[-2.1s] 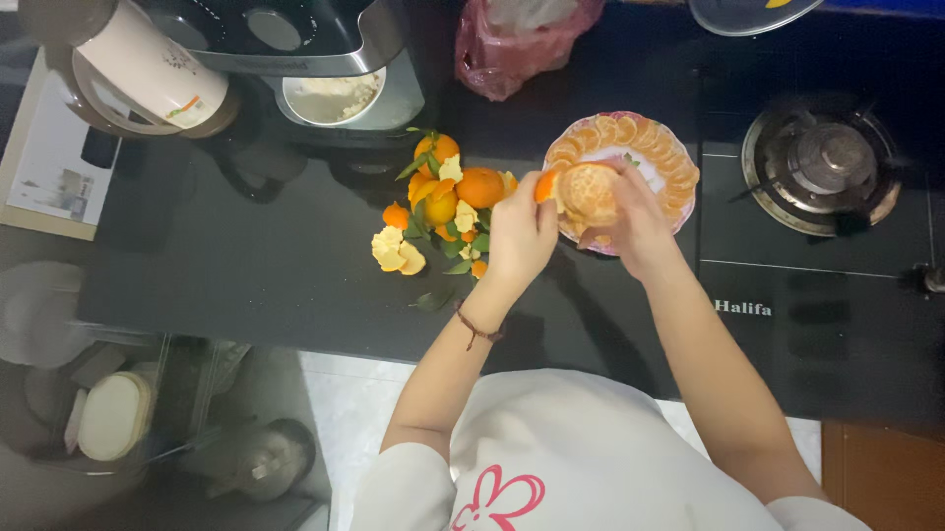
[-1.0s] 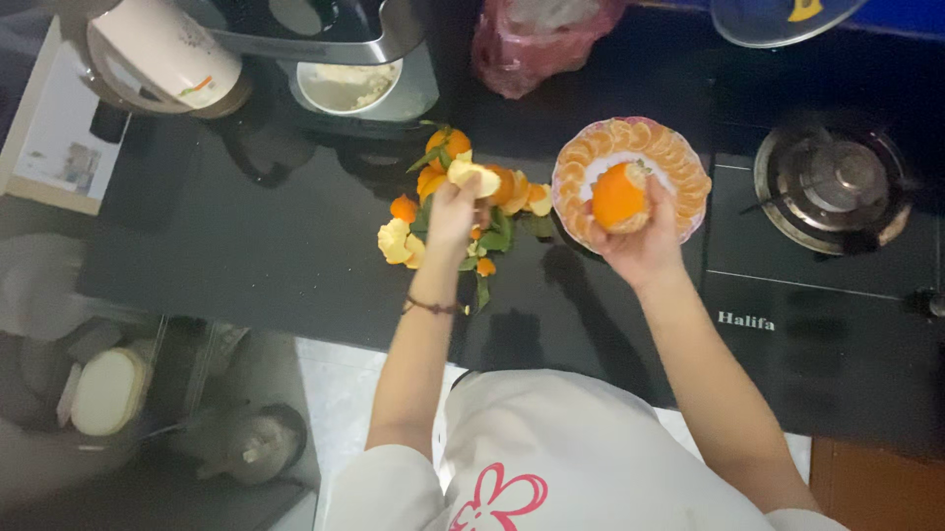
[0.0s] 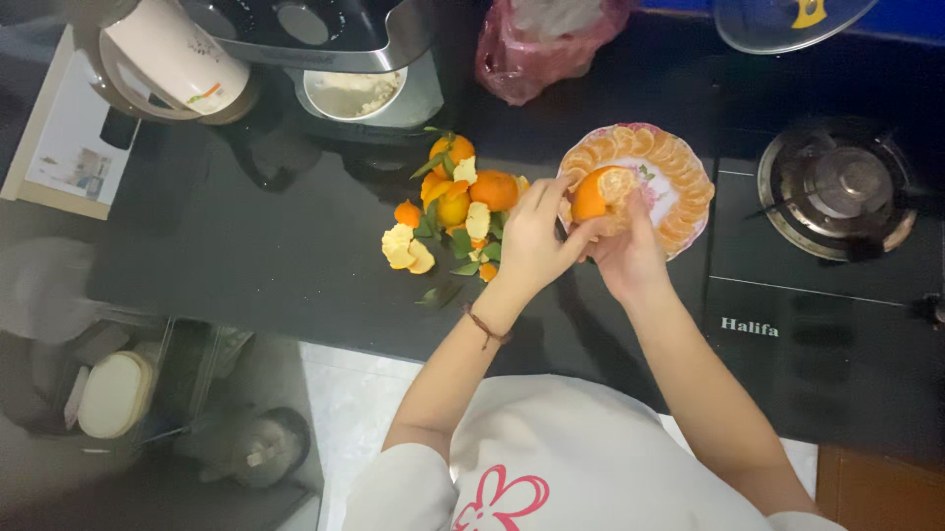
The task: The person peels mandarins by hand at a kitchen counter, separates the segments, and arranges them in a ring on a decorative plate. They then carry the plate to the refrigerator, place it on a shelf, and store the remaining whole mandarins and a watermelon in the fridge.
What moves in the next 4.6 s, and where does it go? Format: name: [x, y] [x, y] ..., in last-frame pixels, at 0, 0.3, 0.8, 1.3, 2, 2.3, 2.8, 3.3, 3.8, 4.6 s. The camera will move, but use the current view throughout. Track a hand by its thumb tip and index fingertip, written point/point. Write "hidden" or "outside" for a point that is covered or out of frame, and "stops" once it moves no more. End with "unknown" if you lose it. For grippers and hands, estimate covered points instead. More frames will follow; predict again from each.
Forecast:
mandarin: [604, 199] [615, 195] [613, 200] [606, 212] [598, 224] [590, 215] [575, 195] [594, 195] [597, 200] [628, 193]
ragged piece of mandarin peel: hidden hidden hidden hidden hidden hidden [534, 196] [570, 193] [566, 192] [497, 173]
left hand: [603, 224]/[573, 180] [589, 209]/[579, 172] [572, 203]/[571, 184] [571, 206]/[570, 192] [572, 213]/[568, 198] [560, 200]/[561, 194] [547, 177]/[546, 185] [556, 166]/[578, 177] [542, 163]/[574, 175] [466, 153]/[482, 155]
right hand: [642, 193]/[596, 180] [630, 193]/[622, 167] [615, 205]/[628, 169] [617, 213]/[608, 186] [615, 225]/[590, 200] [617, 215]/[576, 201] [598, 187]/[596, 169] [600, 182]/[584, 168] [617, 184]/[575, 173] [668, 174]/[614, 162]

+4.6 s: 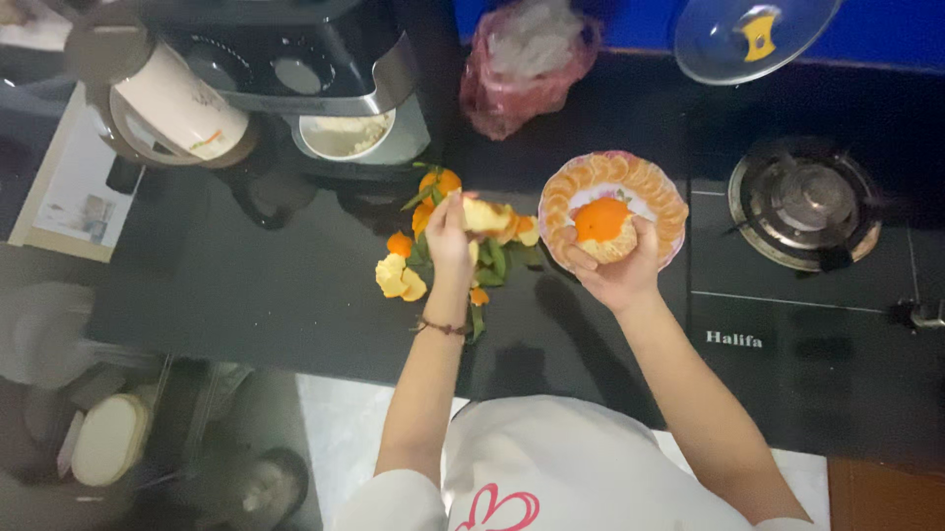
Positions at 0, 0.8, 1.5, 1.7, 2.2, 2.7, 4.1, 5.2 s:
mandarin: [604, 230] [605, 227] [597, 234] [597, 236] [591, 245] [594, 250] [597, 260] [617, 223]
ragged piece of mandarin peel: [484, 217] [457, 238] [457, 238] [457, 238] [457, 238] [457, 238] [457, 238] hidden
round cap of mandarin peel: hidden hidden hidden hidden hidden hidden [567, 223] [451, 216]
left hand: [456, 200]/[471, 200] [588, 246]/[581, 198] [573, 247]/[573, 197] [572, 251]/[572, 204] [565, 261]/[589, 207] [567, 255]/[589, 210] [548, 217]/[560, 204] [468, 211]/[444, 187]
right hand: [638, 211]/[588, 203] [642, 199]/[577, 210] [618, 210]/[573, 222] [615, 209]/[572, 221] [597, 233]/[569, 216] [610, 231]/[574, 223] [630, 242]/[563, 248] [670, 199]/[586, 200]

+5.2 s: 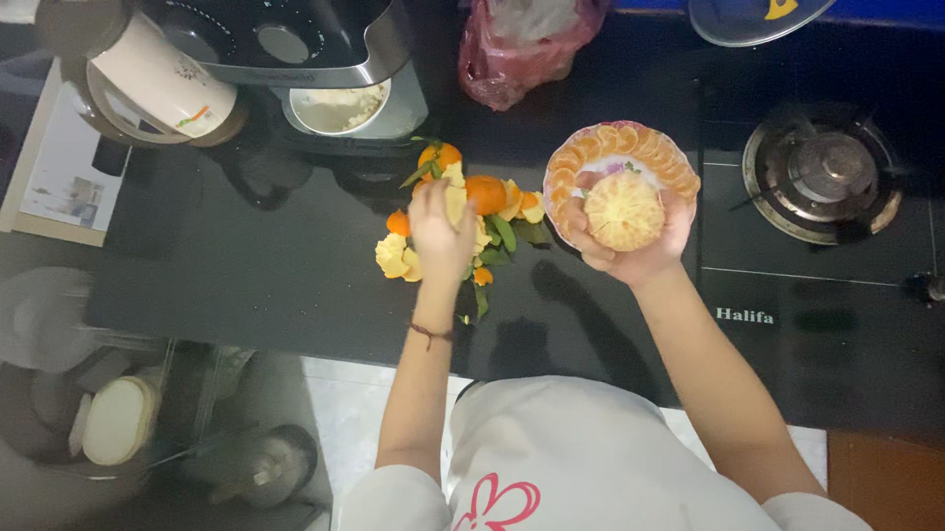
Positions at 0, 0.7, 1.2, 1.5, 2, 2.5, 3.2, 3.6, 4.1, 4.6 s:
mandarin: [623, 212] [577, 227] [611, 261] [633, 269] [684, 282] [796, 263] [729, 282] [733, 371] [906, 494] [904, 502]
round cap of mandarin peel: [455, 204] [494, 256] stops
peeled mandarin half: hidden hidden hidden hidden [597, 262] [646, 220] [649, 229] stops
left hand: [471, 200]/[446, 177] [586, 243]/[564, 209] [610, 256]/[596, 231] [623, 261]/[620, 242] [593, 250]/[628, 259] [670, 234]/[653, 206] [705, 284]/[700, 278] [721, 371]/[720, 360] [900, 504]/[887, 485] outside/[867, 512]
right hand: [677, 187]/[592, 189] [597, 243]/[588, 208] [625, 264]/[626, 232] [657, 269]/[645, 243] [727, 269]/[683, 251] [845, 260]/[801, 236] [714, 304]/[748, 266] [715, 392]/[748, 350] [920, 523]/[897, 460] outside/[869, 443]

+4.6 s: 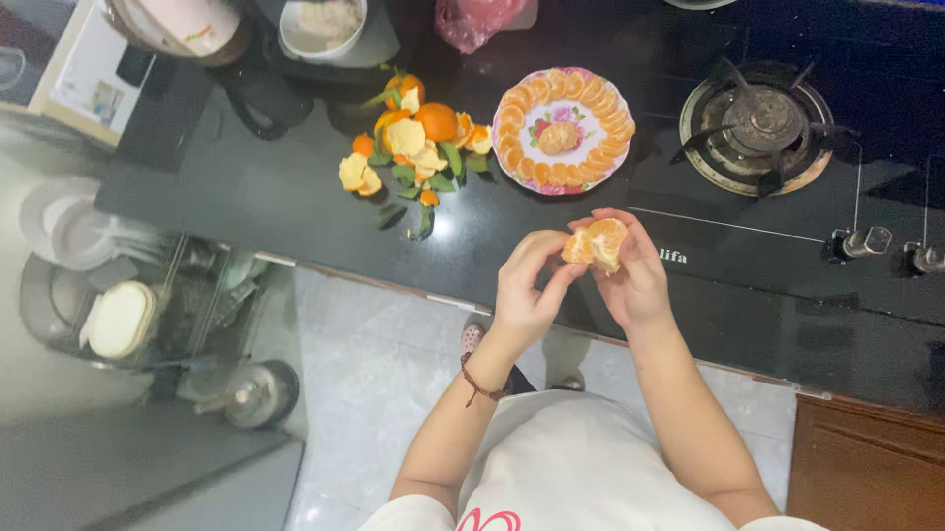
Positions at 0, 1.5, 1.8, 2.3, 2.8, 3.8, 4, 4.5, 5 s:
mandarin: [604, 243] [694, 149] [682, 130] [660, 124] [656, 131] [629, 108] [628, 111] [633, 116] [642, 113]
mandarin segment: [576, 248] [558, 79] [560, 82] stops
left hand: [577, 265]/[569, 244] [567, 88]/[553, 89] [582, 96]/[563, 89] [501, 83]/[508, 71] [503, 68]/[510, 53] [517, 81]/[517, 66] [518, 81]/[519, 59] [536, 73]/[535, 58] [547, 62]/[548, 51]
right hand: [634, 238]/[601, 215] [717, 127]/[702, 132] [702, 107]/[687, 116] [678, 100]/[664, 108] [673, 106]/[660, 115] [640, 82]/[629, 82] [638, 86]/[628, 86] [644, 91]/[633, 92] [653, 87]/[643, 88]

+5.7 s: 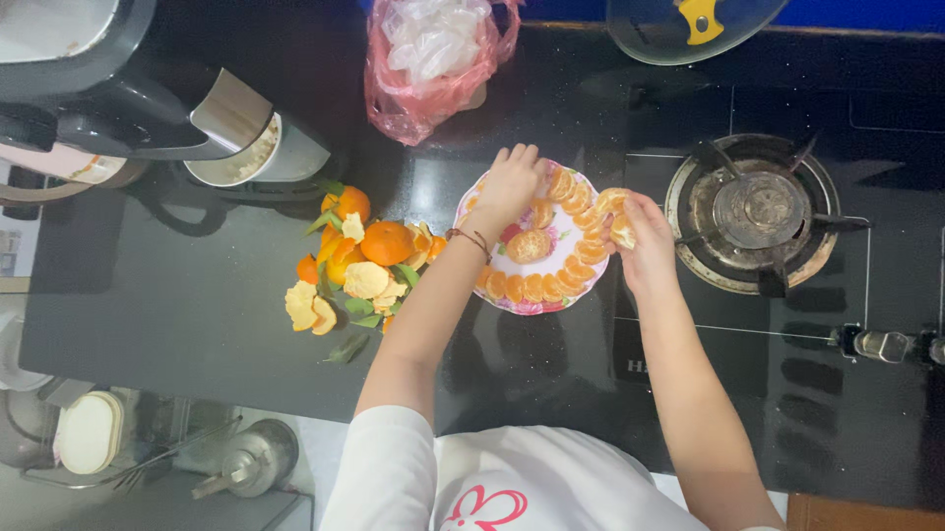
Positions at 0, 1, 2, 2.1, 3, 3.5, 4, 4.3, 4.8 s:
mandarin: [622, 230] [638, 236] [628, 251] [624, 252] [614, 266] stops
mandarin segment: hidden hidden [526, 198] [526, 199] [516, 211] stops
left hand: [537, 179]/[539, 169] [554, 183]/[562, 170] [548, 208]/[527, 206] [548, 205]/[528, 204] [515, 197]/[522, 192] [522, 217]/[513, 194] [526, 219]/[510, 196] [526, 217]/[507, 201] [542, 211]/[529, 200]
right hand: [629, 199]/[618, 192] [647, 205]/[636, 198] [639, 220]/[627, 215] [632, 221]/[621, 214] [620, 236]/[606, 228] stops

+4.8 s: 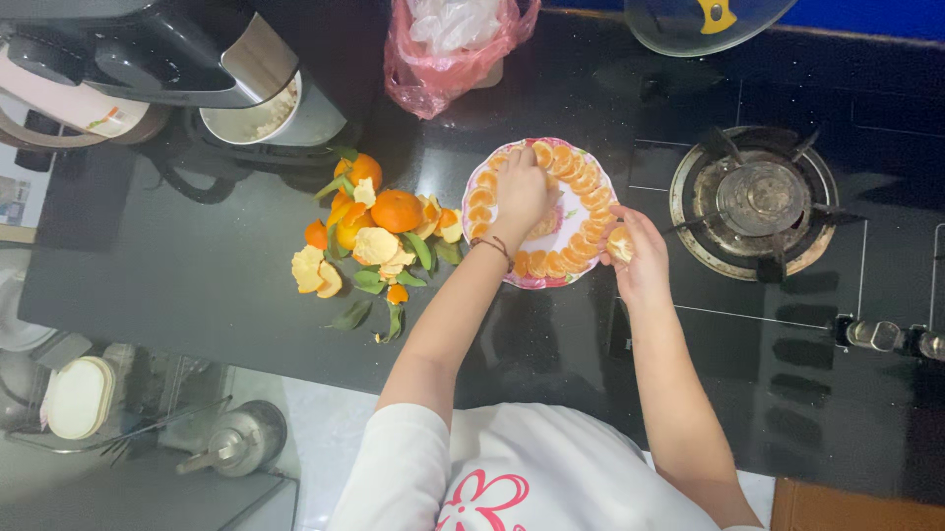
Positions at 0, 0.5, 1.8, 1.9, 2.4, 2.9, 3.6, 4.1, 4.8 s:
mandarin: [620, 243] [608, 232] [558, 239] [554, 243] [600, 230] [611, 236] [574, 243] [554, 263] [541, 260]
mandarin segment: hidden hidden [540, 223] [540, 220] [499, 194] [509, 193] stops
left hand: [553, 187]/[541, 175] [593, 239]/[599, 203] [551, 232]/[537, 214] [548, 229]/[535, 211] [501, 190]/[501, 172] [510, 193]/[513, 181] [579, 259]/[567, 217] [529, 247]/[517, 233] [519, 250]/[513, 231]
right hand: [630, 215]/[616, 211] [661, 199]/[608, 181] [574, 223]/[560, 216] [562, 228]/[554, 220] [610, 214]/[606, 207] [620, 216]/[614, 211] [583, 223]/[585, 217] [554, 242]/[548, 249] [538, 250]/[536, 239]

